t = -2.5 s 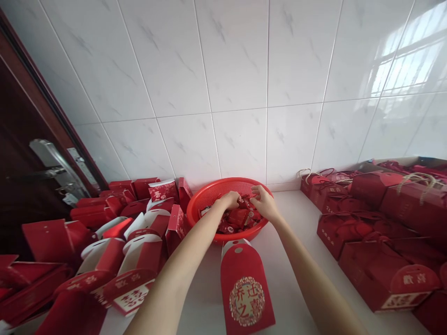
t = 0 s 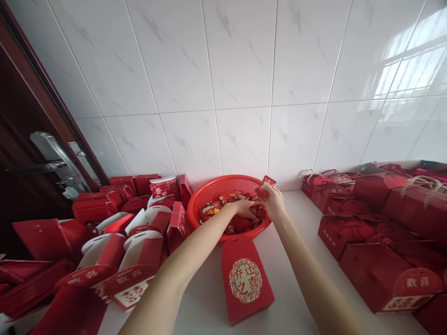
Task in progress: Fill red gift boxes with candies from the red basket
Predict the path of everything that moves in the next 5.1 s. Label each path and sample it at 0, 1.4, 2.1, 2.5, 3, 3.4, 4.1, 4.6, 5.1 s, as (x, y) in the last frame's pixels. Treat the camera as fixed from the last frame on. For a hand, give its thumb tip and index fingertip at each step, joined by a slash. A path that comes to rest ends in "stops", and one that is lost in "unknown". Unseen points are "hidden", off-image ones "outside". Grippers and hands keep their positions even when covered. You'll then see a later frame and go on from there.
bunch of red wrapped candies: (266, 186) (258, 187) (263, 185) (259, 184) (259, 185) (262, 186) (261, 186) (257, 187) (255, 185)
left hand: (255, 221)/(262, 208) (250, 194)/(253, 191) (249, 187)/(247, 189) (246, 179)/(244, 179) (252, 184)/(251, 181) (253, 183)/(251, 180) (254, 185)/(252, 182) (246, 174)/(246, 177) (243, 178)/(239, 168)

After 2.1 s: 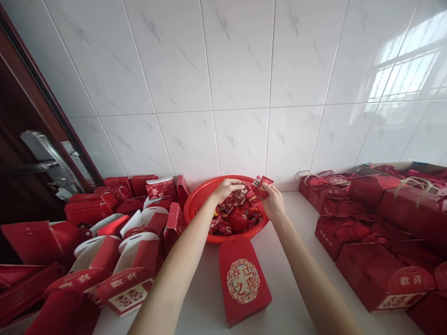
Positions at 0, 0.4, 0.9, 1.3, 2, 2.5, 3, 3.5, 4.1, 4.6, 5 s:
left hand: (247, 188)/(245, 189) (244, 180)/(242, 180) (250, 185)/(249, 182) (251, 184)/(249, 181) (251, 186)/(250, 183) (244, 175)/(243, 178) (240, 179)/(237, 169) (245, 185)/(246, 173) (249, 188)/(251, 181) stops
right hand: (260, 182)/(261, 183) (257, 184)/(256, 183) (258, 183)/(258, 184) (260, 181)/(263, 185) (253, 188)/(259, 186) (254, 188)/(260, 187) (254, 188)/(260, 187) (255, 188)/(260, 187) (254, 187)/(258, 186) (257, 183)/(260, 186) (254, 186)/(258, 185)

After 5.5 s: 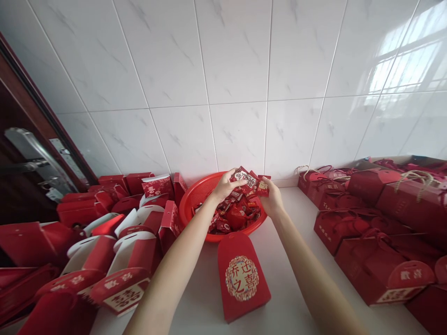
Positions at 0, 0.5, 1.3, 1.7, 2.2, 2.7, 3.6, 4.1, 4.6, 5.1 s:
bunch of red wrapped candies: (251, 181) (251, 180) (254, 185) (255, 185) (260, 187) stops
left hand: (249, 182)/(246, 172) (247, 178)/(242, 169) (245, 175)/(248, 178) (249, 179)/(250, 176) (251, 205)/(253, 205) (250, 215)/(256, 214) (253, 216)/(252, 214) (253, 198)/(253, 199) (248, 194)/(248, 195) (246, 206)/(241, 207)
right hand: (261, 175)/(260, 180) (260, 176)/(259, 176) (252, 182)/(254, 182) (253, 182)/(255, 181) (259, 179)/(264, 181) stops

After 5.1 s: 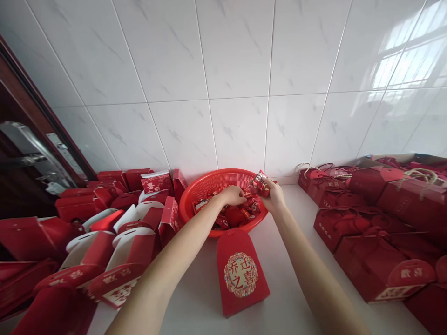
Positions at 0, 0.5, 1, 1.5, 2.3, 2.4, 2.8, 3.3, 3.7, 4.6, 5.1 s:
red gift box with round gold emblem: (241, 272) (241, 272) (241, 272) (241, 272) (241, 272) (241, 272) (267, 300) (255, 269) (257, 273) (257, 265) (258, 266)
bunch of red wrapped candies: (260, 183) (259, 183) (260, 184) (250, 183) hidden hidden hidden (369, 274) (305, 263) (277, 257) (259, 263)
left hand: (246, 203)/(241, 205) (243, 209)/(247, 207) (245, 203)/(251, 196) (234, 182)/(236, 175) (239, 282)/(236, 241) (254, 298)/(244, 247) (273, 301)/(269, 254) (254, 288)/(268, 294) (255, 290)/(269, 296) (242, 281)/(255, 282) (243, 285)/(257, 286)
right hand: (258, 176)/(263, 178) (259, 177)/(264, 179) (258, 176)/(264, 179) (248, 178)/(255, 178) (251, 206)/(259, 199) (255, 211)/(261, 204) (268, 209)/(271, 201) (266, 225)/(274, 224) (254, 240)/(259, 239) (262, 239)/(265, 236) (255, 240)/(256, 242)

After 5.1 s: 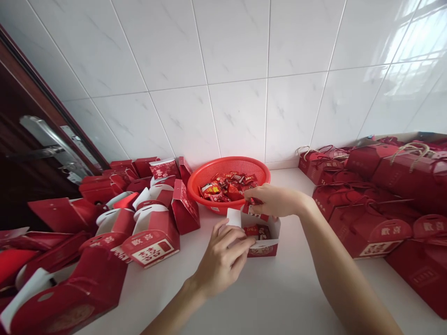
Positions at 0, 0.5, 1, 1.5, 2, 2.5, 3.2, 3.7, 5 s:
red gift box with round gold emblem: (258, 234) (258, 233) (257, 233) (260, 234) (248, 231) (254, 239) (252, 243) (244, 242) (246, 239)
bunch of red wrapped candies: (256, 220) (254, 223) (252, 223) (251, 229) (251, 229) (251, 229) hidden hidden hidden
left hand: (244, 244)/(256, 244) (243, 245)/(256, 244) (244, 245)/(257, 244) (244, 247)/(258, 247) (235, 241)/(245, 243) (243, 260)/(256, 256) (246, 251)/(251, 252) (237, 236)/(239, 238) (237, 234)/(231, 215)
right hand: (255, 210)/(255, 211) (245, 209)/(250, 203) (242, 210)/(240, 214) (250, 210)/(243, 217) (253, 215)/(244, 215) (261, 212)/(250, 208) (256, 215)/(250, 209) (251, 221)/(245, 222) (248, 228)/(248, 224)

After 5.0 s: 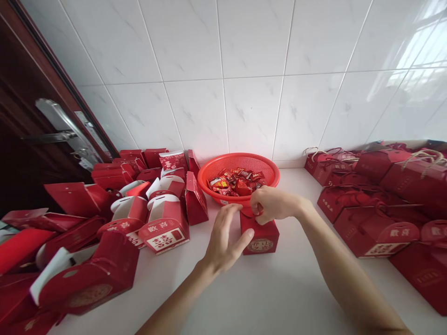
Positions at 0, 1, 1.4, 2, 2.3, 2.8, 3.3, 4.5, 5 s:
red gift box with round gold emblem: (259, 232) (254, 234) (271, 227) (305, 172) (298, 173) (307, 182) (310, 184) (317, 184) hidden
left hand: (248, 227)/(242, 208) (253, 230)/(249, 211) (250, 231)/(246, 205) (252, 232)/(251, 215) (251, 233)/(253, 220) (249, 233)/(253, 225) (247, 231)/(251, 226) stops
right hand: (258, 221)/(258, 218) (253, 222)/(252, 223) (274, 215)/(272, 215) (312, 159)/(310, 159) (305, 163)/(303, 163) (313, 174)/(308, 172) (302, 180)/(297, 178) (290, 208)/(288, 202) (280, 206)/(280, 207)

